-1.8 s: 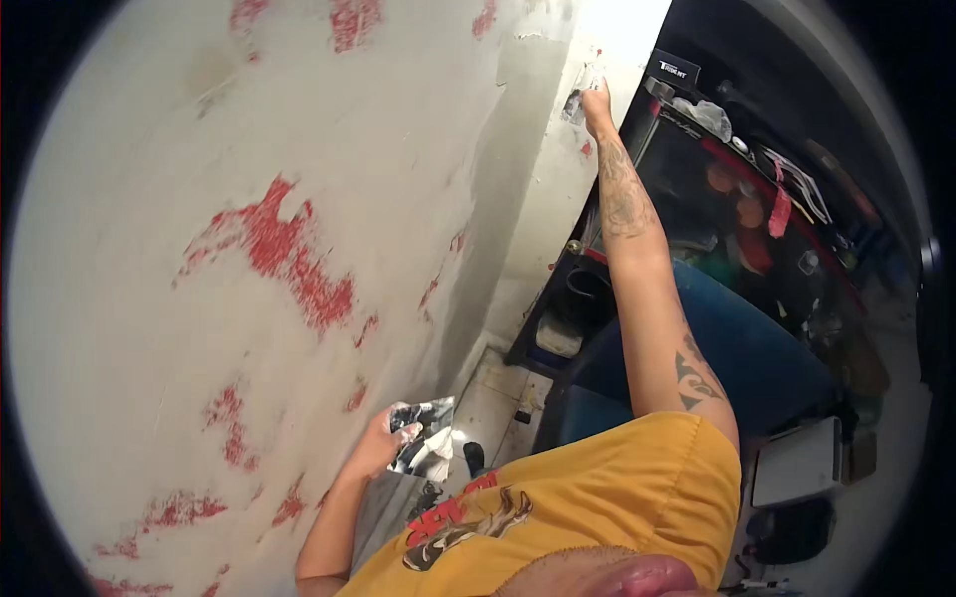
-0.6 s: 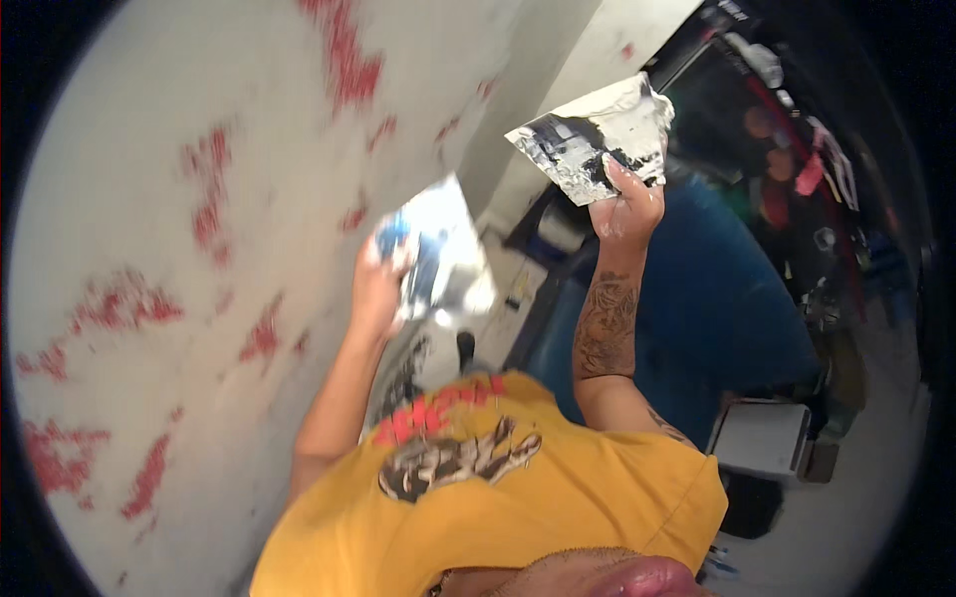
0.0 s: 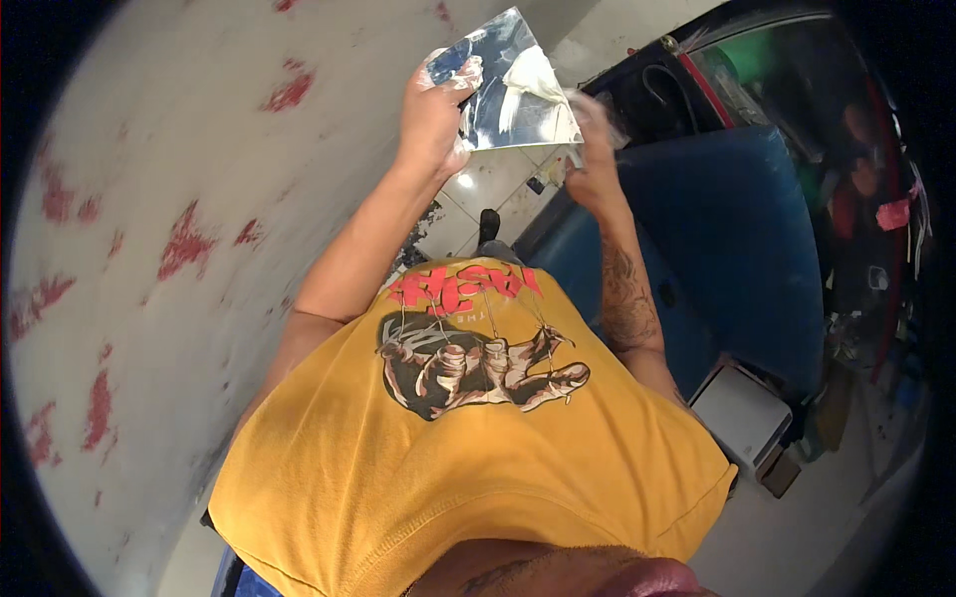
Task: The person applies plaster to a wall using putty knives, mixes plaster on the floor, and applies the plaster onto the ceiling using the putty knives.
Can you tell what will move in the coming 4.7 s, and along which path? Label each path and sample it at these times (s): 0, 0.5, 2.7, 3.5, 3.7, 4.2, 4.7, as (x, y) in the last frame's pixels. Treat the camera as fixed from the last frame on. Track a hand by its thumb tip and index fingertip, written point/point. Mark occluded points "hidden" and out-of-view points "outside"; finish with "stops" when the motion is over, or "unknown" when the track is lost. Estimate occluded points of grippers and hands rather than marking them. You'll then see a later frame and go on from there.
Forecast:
wide plaster-coated metal putty knife: (578, 134) (562, 108) hidden hidden hidden hidden hidden
shiny metal putty knife: (505, 87) (521, 62) (456, 126) (454, 146) (455, 139) (461, 134) (437, 156)
left hand: (479, 65)/(479, 54) (519, 51)/(511, 44) (459, 113)/(467, 100) (453, 133)/(456, 126) (456, 129)/(458, 121) (460, 121)/(465, 108) (444, 149)/(446, 140)

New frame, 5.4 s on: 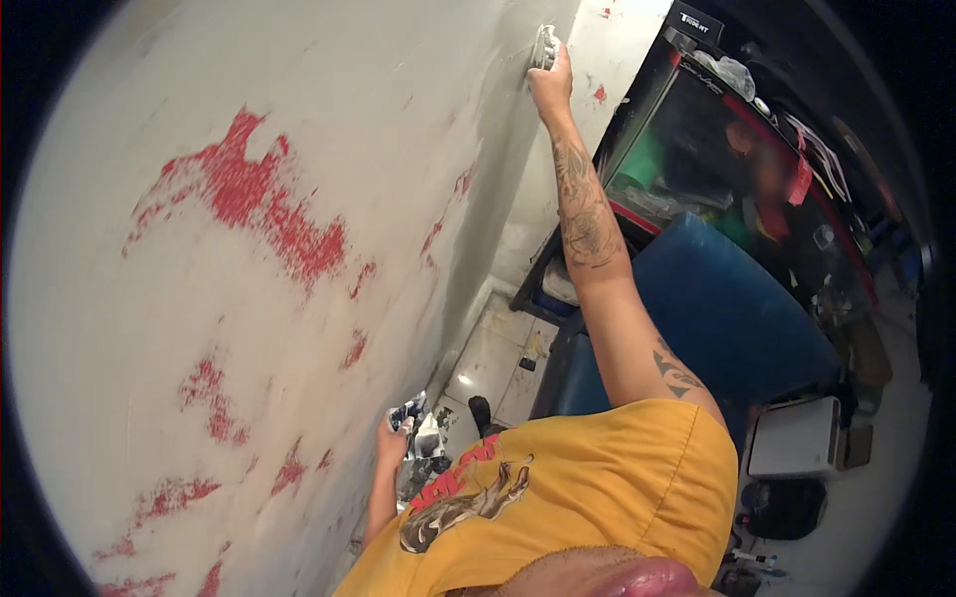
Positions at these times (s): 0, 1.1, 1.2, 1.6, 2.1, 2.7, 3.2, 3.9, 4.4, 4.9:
wide plaster-coated metal putty knife: (544, 49) (561, 50) (559, 40) (517, 63) (592, 51) (554, 18) (574, 188) (588, 86) (592, 46) (524, 26)
shiny metal putty knife: (418, 428) (444, 389) (448, 384) (444, 391) (446, 389) (450, 384) (451, 403) (474, 356) (452, 382) (453, 362)
left hand: (408, 425)/(405, 418) (437, 386)/(434, 379) (440, 382)/(437, 374) (436, 386)/(434, 379) (438, 385)/(435, 379) (442, 377)/(438, 371) (435, 396)/(431, 381) (442, 350)/(436, 325) (438, 381)/(434, 366) (436, 366)/(433, 350)
right hand: (529, 74)/(537, 47) (562, 56)/(568, 38) (552, 53)/(557, 35) (502, 87)/(517, 66) (586, 59)/(597, 43) (540, 32)/(552, 16) (582, 206)/(620, 149) (535, 360)/(517, 330) (592, 73)/(597, 49) (519, 46)/(521, 18)

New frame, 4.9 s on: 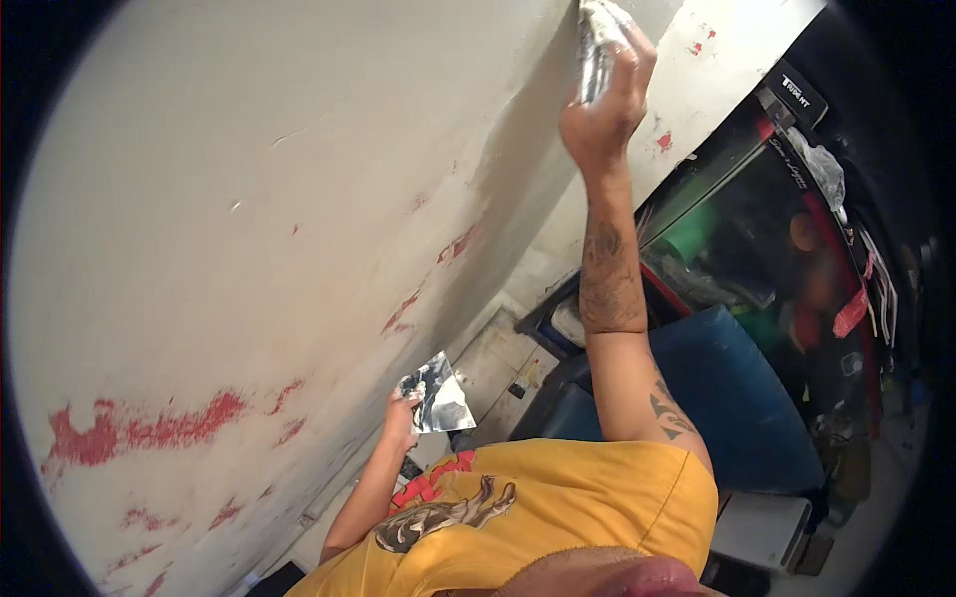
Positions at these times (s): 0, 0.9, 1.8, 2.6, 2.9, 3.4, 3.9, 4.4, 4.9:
wide plaster-coated metal putty knife: (600, 48) (673, 18) (679, 98) (547, 148) (532, 252) (693, 46) (603, 83) (493, 333) (551, 328)
shiny metal putty knife: (438, 396) (442, 402) (432, 407) (434, 412) (429, 410) (456, 397) (445, 406) (426, 429) (433, 419)
left hand: (420, 396)/(421, 378) (426, 401)/(427, 383) (416, 403)/(420, 388) (418, 407)/(422, 391) (415, 407)/(419, 390) (436, 394)/(438, 374) (427, 404)/(432, 386) (415, 423)/(421, 409) (417, 417)/(418, 399)
right hand: (589, 73)/(597, 36) (661, 46)/(678, 16) (666, 127)/(702, 107) (528, 183)/(557, 146) (524, 269)/(548, 226) (668, 56)/(686, 38) (575, 114)/(615, 85) (486, 367)/(524, 328) (547, 338)/(564, 311)

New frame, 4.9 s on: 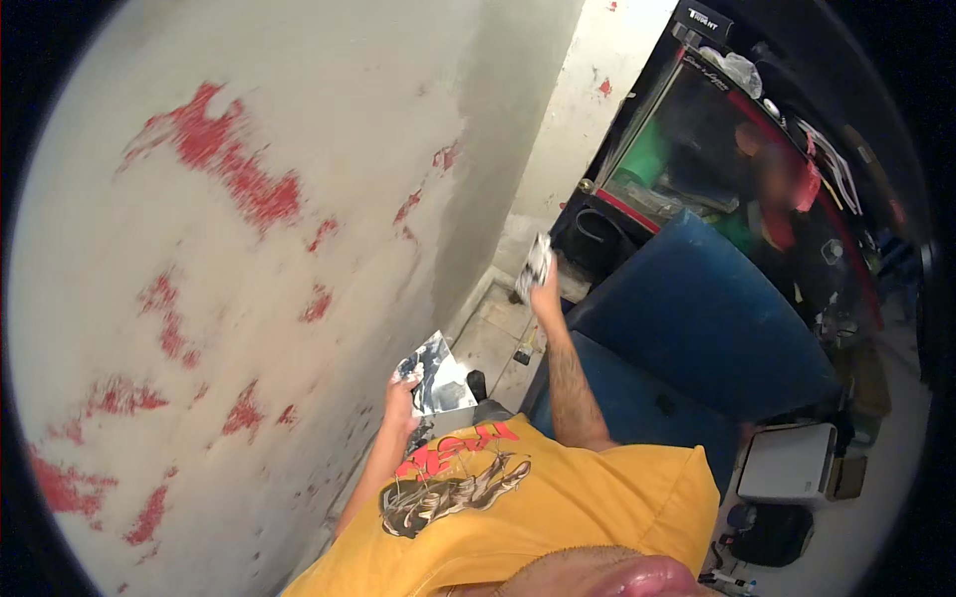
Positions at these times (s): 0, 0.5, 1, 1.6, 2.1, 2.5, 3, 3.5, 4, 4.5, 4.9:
wide plaster-coated metal putty knife: (535, 266) (580, 55) (532, 83) (513, 299) (509, 349) (506, 375) (505, 366) (512, 375) (535, 365) (510, 356) (532, 369)
shiny metal putty knife: (435, 378) (467, 333) (461, 335) (436, 388) (459, 332) (461, 310) (477, 331) (484, 338) (489, 343) (467, 359) (484, 354)
left hand: (417, 376)/(416, 360) (450, 330)/(449, 316) (446, 332)/(446, 319) (416, 386)/(411, 364) (443, 324)/(443, 311) (442, 316)/(441, 291) (462, 343)/(466, 333) (387, 458)/(381, 460) (418, 551)/(420, 533) outside outside
right hand: (533, 276)/(544, 247) (577, 69)/(586, 51) (519, 107)/(539, 81) (507, 325)/(530, 275) (515, 365)/(506, 331) (516, 392)/(513, 355) (512, 394)/(510, 362) (526, 396)/(517, 360) (558, 371)/(535, 356) (525, 386)/(494, 369) (553, 397)/(524, 364)

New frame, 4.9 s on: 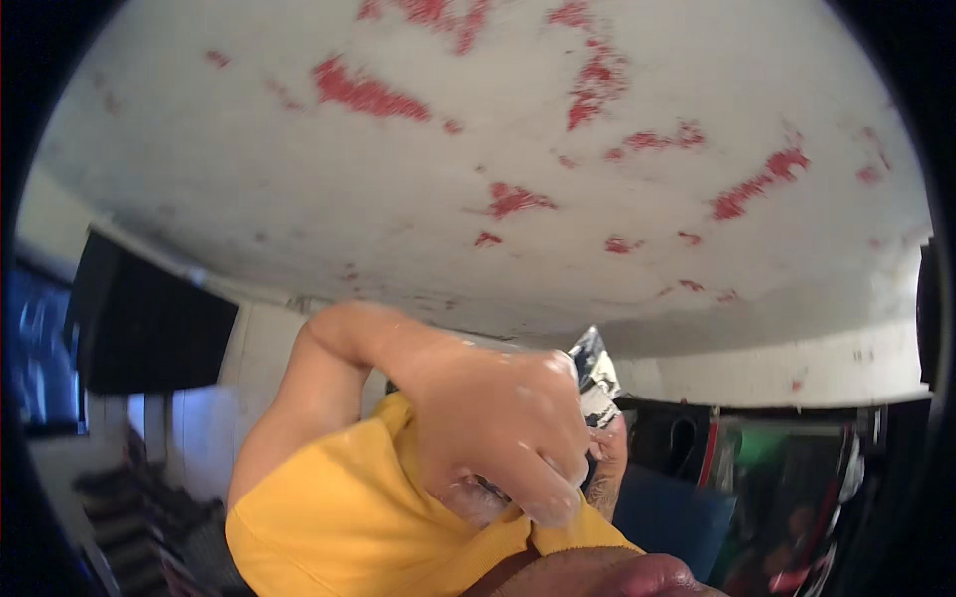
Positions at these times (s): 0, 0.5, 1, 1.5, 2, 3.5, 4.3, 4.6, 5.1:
wide plaster-coated metal putty knife: (597, 403) (587, 405) (578, 406) (585, 415) (591, 422) (590, 411) (605, 411) (590, 413) (607, 413)
shiny metal putty knife: (592, 360) (592, 362) (593, 364) (603, 370) (609, 380) (604, 382) (626, 369) (604, 377) (620, 377)
left hand: (506, 525)/(524, 506) (652, 322)/(631, 311) (535, 373)/(546, 427) (599, 572)/(603, 571) (568, 511)/(585, 506) (449, 435)/(478, 428) (458, 447)/(488, 431) (554, 381)/(571, 360) (609, 388)/(615, 382)
right hand: (587, 431)/(594, 395) (585, 425)/(593, 393) (580, 419)/(595, 389) (584, 429)/(601, 398) (594, 440)/(607, 408) (592, 421)/(606, 394) (604, 431)/(617, 404) (583, 436)/(596, 412) (602, 432)/(609, 409)

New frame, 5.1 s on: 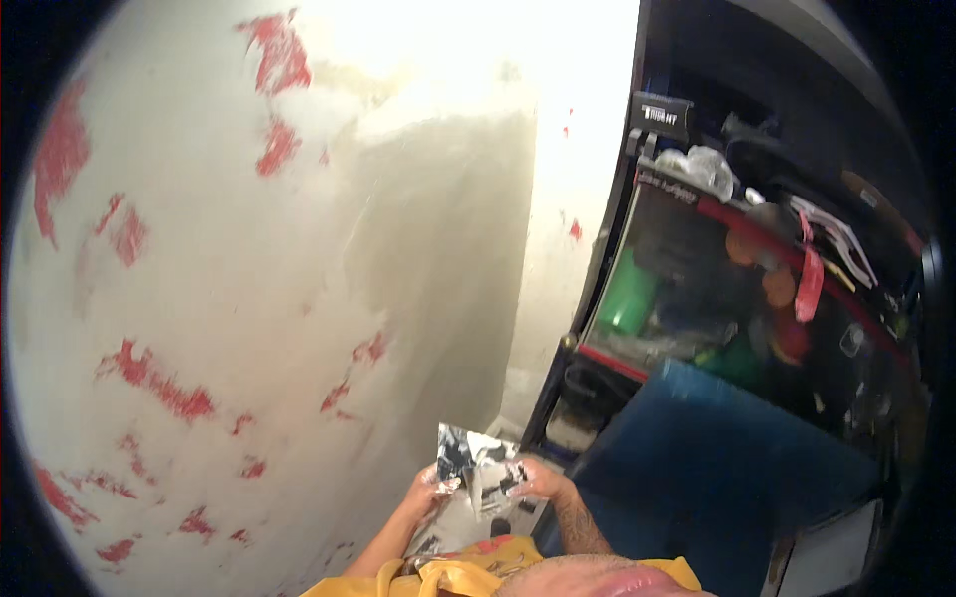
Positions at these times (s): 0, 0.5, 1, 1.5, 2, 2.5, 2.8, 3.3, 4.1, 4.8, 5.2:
wide plaster-coated metal putty knife: (499, 478) (583, 413) (618, 413) (609, 442) (587, 493) (545, 550) outside outside outside stops
shiny metal putty knife: (463, 454) (509, 367) (532, 378) (532, 417) (533, 428) (532, 469) (519, 528) (483, 582) (584, 463) (506, 517) (494, 524)
left hand: (457, 480)/(462, 465) (488, 380)/(491, 370) (517, 377)/(528, 371) (517, 407)/(525, 400) (531, 424)/(536, 422) (535, 465)/(538, 466) (519, 520)/(522, 522) (488, 581)/(486, 580) (583, 459)/(587, 457) (507, 509)/(511, 509) (492, 516)/(496, 516)
right hand: (514, 494)/(499, 471) (596, 414)/(574, 398) (629, 416)/(622, 402) (618, 454)/(620, 432) (587, 498)/(594, 492) (538, 557)/(549, 554) (495, 596)/outside outside outside outside/(550, 592) outside/(551, 596)

